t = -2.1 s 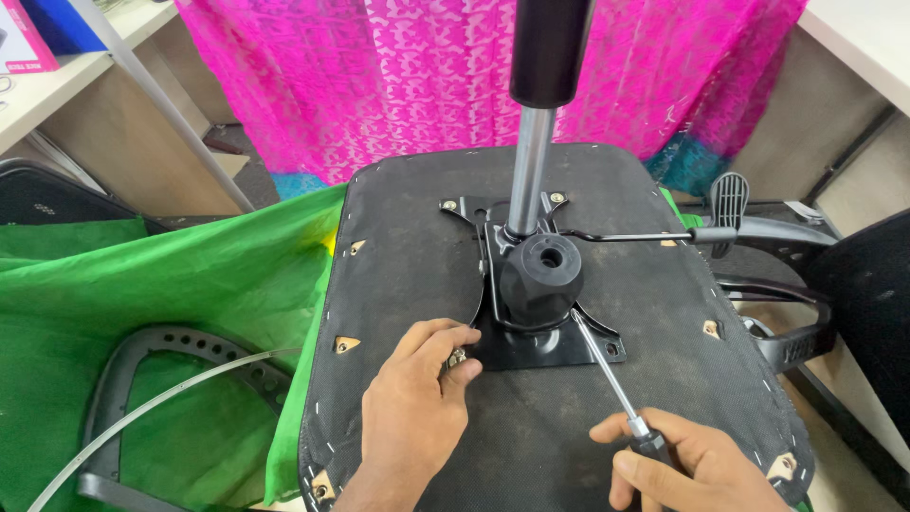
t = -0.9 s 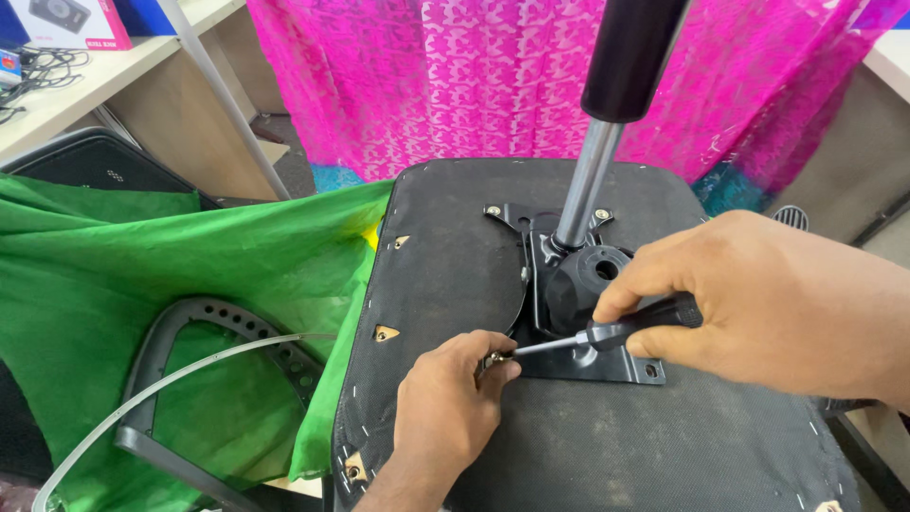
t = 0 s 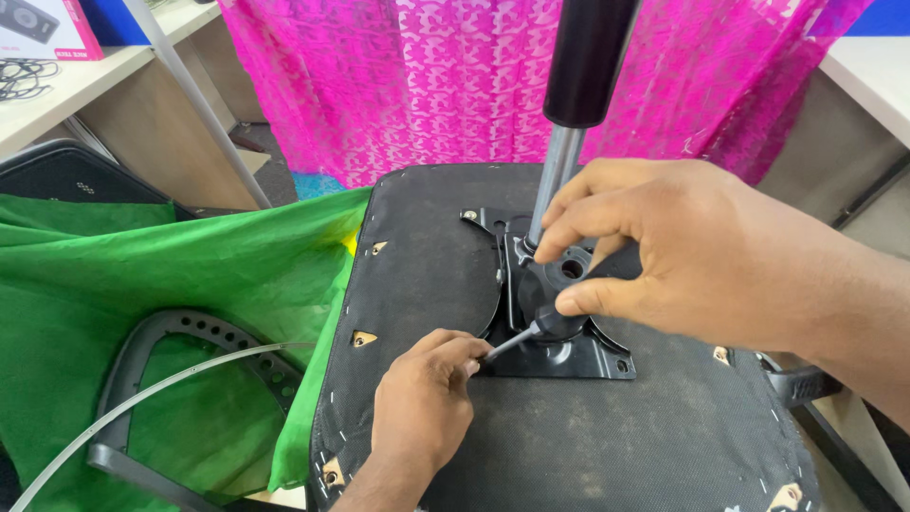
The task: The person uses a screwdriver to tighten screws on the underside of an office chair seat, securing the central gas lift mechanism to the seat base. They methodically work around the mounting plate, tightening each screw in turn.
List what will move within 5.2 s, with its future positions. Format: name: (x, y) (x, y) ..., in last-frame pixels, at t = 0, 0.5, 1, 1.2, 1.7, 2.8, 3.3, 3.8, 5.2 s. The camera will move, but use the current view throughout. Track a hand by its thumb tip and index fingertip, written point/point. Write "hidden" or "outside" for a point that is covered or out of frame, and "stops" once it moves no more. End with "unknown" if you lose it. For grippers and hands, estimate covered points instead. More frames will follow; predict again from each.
black-handled screwdriver: (555, 319) (536, 291) (527, 283) (522, 279) (500, 273) (482, 254) (491, 250) (516, 270) (534, 263)
left hand: (467, 363)/(492, 345) (473, 357)/(485, 333) (474, 354)/(487, 332) (479, 358)/(486, 336) (481, 350)/(480, 336) (478, 346)/(489, 351) (480, 347)/(495, 345) (483, 352)/(499, 351) (490, 342)/(494, 333)
right hand: (565, 309)/(549, 261) (531, 265)/(552, 249) (536, 271)/(532, 233) (521, 232)/(556, 228) (500, 211)/(538, 170) (476, 213)/(477, 175) (484, 173)/(511, 170) (535, 205)/(543, 189) (562, 212)/(575, 193)

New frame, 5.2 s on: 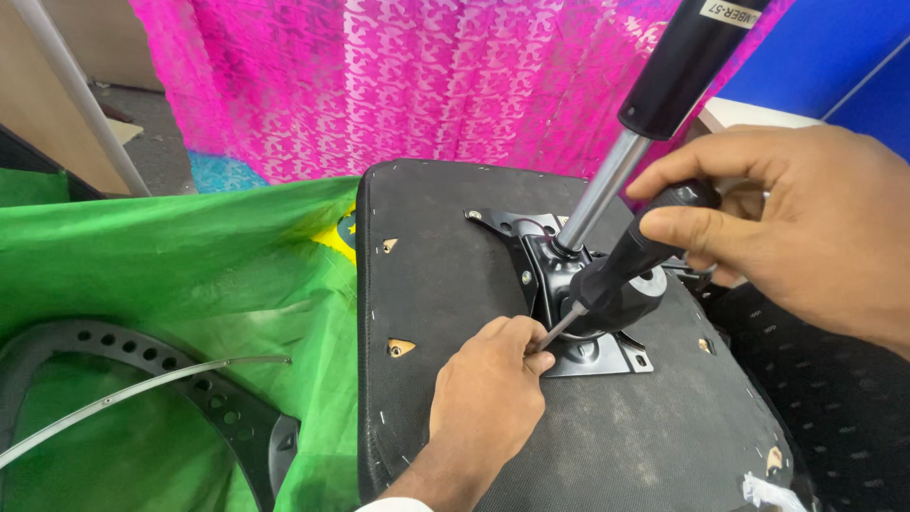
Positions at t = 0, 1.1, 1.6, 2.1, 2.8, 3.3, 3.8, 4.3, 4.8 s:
right hand: (655, 227)/(654, 209) (690, 218)/(672, 188) (658, 221)/(629, 175) (679, 224)/(640, 180) (690, 218)/(677, 204) (684, 213)/(674, 201) (649, 239)/(633, 214) (641, 227)/(623, 201) (679, 246)/(639, 226)

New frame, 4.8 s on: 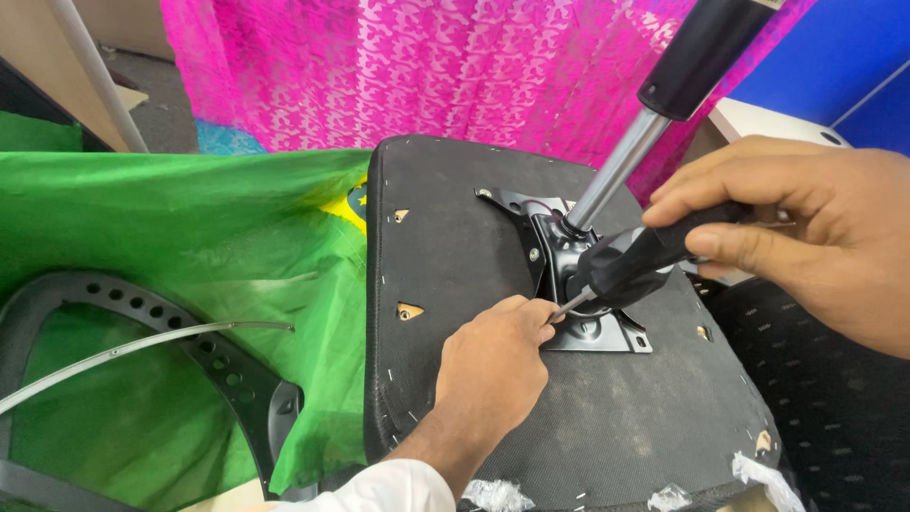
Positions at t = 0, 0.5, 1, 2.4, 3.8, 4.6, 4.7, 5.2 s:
black-handled screwdriver: (626, 267) (630, 262) (623, 254) (619, 264) (621, 273) (599, 265) (604, 267) (611, 260)
left hand: (541, 330)/(554, 325) (537, 329)/(555, 325) (537, 327)/(552, 324) (561, 335)/(552, 327) (550, 329)/(554, 330) (554, 327)/(546, 326) (551, 329)/(544, 334) (543, 332)/(540, 332)
right hand: (690, 227)/(652, 209) (726, 188)/(696, 175) (709, 199)/(678, 177) (646, 216)/(656, 220) (685, 221)/(676, 214) (658, 207)/(693, 217) (658, 206)/(679, 195) (680, 195)/(688, 202)

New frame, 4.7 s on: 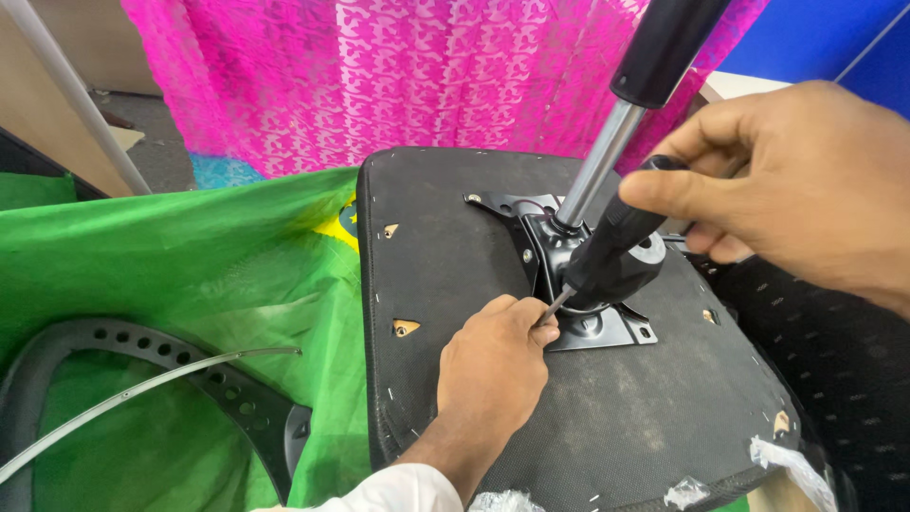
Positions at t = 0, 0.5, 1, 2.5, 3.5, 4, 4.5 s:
black-handled screwdriver: (596, 256) (605, 246) (621, 250) (588, 265) (607, 271) (586, 262) (580, 258)
left hand: (551, 323)/(545, 328) (543, 327)/(541, 327) (543, 329)/(542, 327) (553, 331)/(541, 324) (531, 343)/(524, 344) (530, 337)/(521, 331) (534, 337)/(525, 334)
right hand: (642, 188)/(665, 174) (667, 173)/(677, 179) (687, 174)/(707, 189) (630, 220)/(627, 198) (629, 226)/(607, 203) (610, 225)/(575, 170) (603, 219)/(578, 172)

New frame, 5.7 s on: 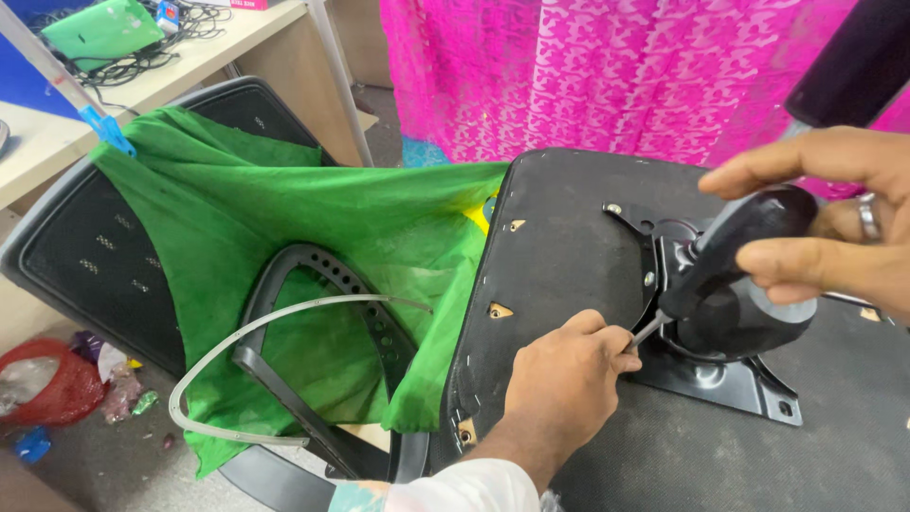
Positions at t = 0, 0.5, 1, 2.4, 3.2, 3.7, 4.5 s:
right hand: (741, 243)/(718, 188) (737, 223)/(748, 196) (732, 232)/(744, 214) (742, 229)/(719, 185) (755, 228)/(783, 226) (772, 225)/(774, 206) (728, 239)/(723, 225)

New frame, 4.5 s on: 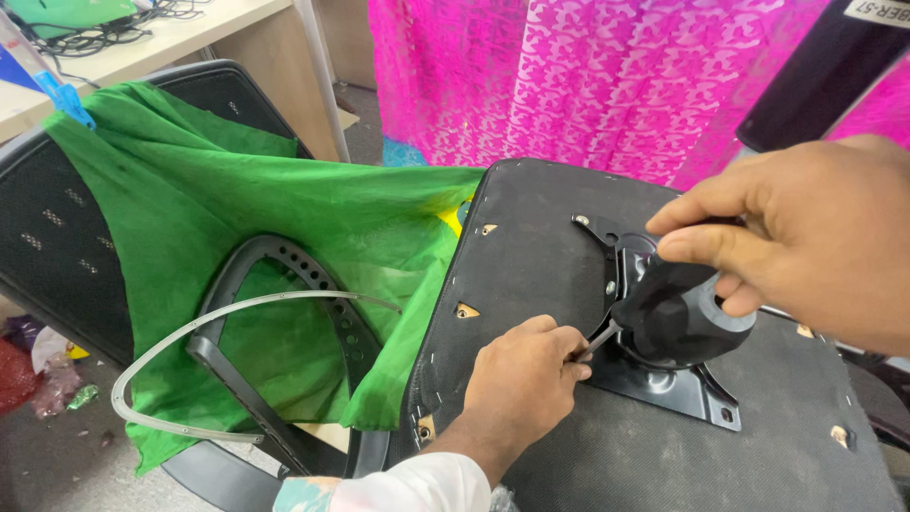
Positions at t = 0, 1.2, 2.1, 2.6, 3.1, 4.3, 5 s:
black-handled screwdriver: (640, 299) (662, 305) (662, 313) (670, 302) (649, 307) (645, 248) (672, 230)
left hand: (588, 366)/(582, 358) (583, 361)/(585, 354) (586, 357)/(583, 361) (592, 359)/(587, 353) (592, 369)/(594, 358) (741, 270)/(717, 262) (726, 277)/(717, 271)
right hand: (682, 252)/(680, 239) (674, 315)/(648, 284) (695, 323)/(653, 290) (724, 307)/(654, 276) (648, 312)/(648, 277) (619, 228)/(595, 219) (604, 226)/(597, 217)

